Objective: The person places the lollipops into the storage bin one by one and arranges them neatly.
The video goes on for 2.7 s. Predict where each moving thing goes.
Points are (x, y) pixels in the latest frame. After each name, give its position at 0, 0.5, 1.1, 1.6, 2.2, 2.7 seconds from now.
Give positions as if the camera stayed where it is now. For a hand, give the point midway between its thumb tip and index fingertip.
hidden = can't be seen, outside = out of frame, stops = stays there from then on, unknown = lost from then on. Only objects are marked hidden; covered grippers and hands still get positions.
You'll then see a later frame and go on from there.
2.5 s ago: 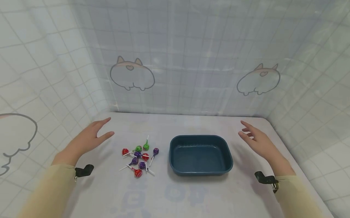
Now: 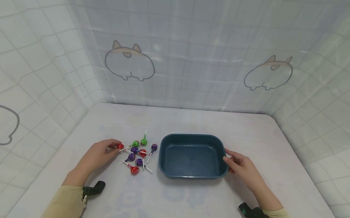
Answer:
red lollipop: (121, 147) (112, 144) (108, 138) (135, 130) (166, 132) (188, 132)
left hand: (114, 148) (106, 146) (104, 137) (130, 129) (162, 133) (184, 133)

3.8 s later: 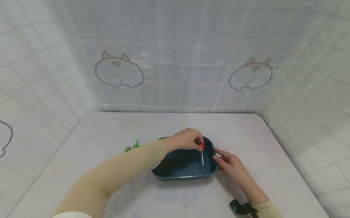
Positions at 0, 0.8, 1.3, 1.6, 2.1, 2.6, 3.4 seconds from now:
red lollipop: (202, 147) (207, 157) (207, 157) (207, 158) (205, 158) stops
left hand: (198, 150) (204, 160) (203, 161) (203, 161) (201, 161) (200, 161) (192, 149)

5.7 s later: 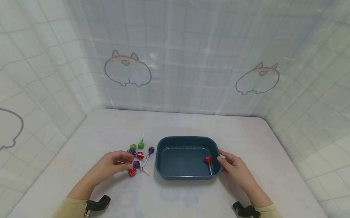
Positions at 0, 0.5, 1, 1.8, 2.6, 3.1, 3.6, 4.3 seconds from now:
red lollipop: (132, 173) (132, 172) (131, 172) (128, 165) (133, 158) (149, 149) (168, 143) (184, 145)
left hand: (127, 164) (127, 172) (127, 176) (125, 169) (130, 160) (146, 151) (165, 146) (182, 147)

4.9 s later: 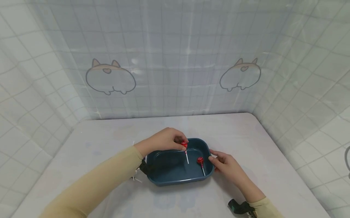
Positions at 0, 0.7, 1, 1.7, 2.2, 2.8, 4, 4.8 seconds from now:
red lollipop: (184, 145) (193, 153) (193, 154) (196, 155) (195, 155) (194, 156) stops
left hand: (182, 148) (190, 155) (191, 157) (192, 157) (192, 157) (191, 157) (182, 147) (152, 141)

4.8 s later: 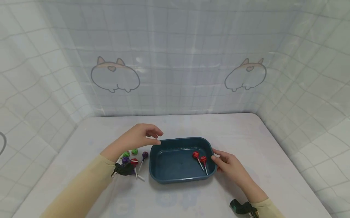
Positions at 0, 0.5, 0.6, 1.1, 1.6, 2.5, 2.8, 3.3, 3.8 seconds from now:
red lollipop: (134, 162) (134, 162) (134, 162) (134, 162) (133, 162) (133, 160) (133, 151) (135, 141) (147, 137)
left hand: (156, 141) (136, 147) (133, 150) (129, 159) (128, 162) (129, 161) (129, 154) (131, 143) (143, 138)

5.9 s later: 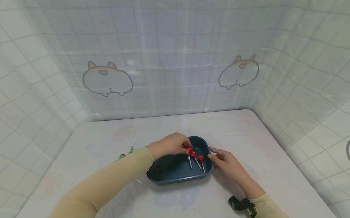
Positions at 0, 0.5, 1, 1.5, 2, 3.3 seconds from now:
left hand: (185, 152) (184, 154) (186, 154) (187, 155) (186, 152) (165, 147)

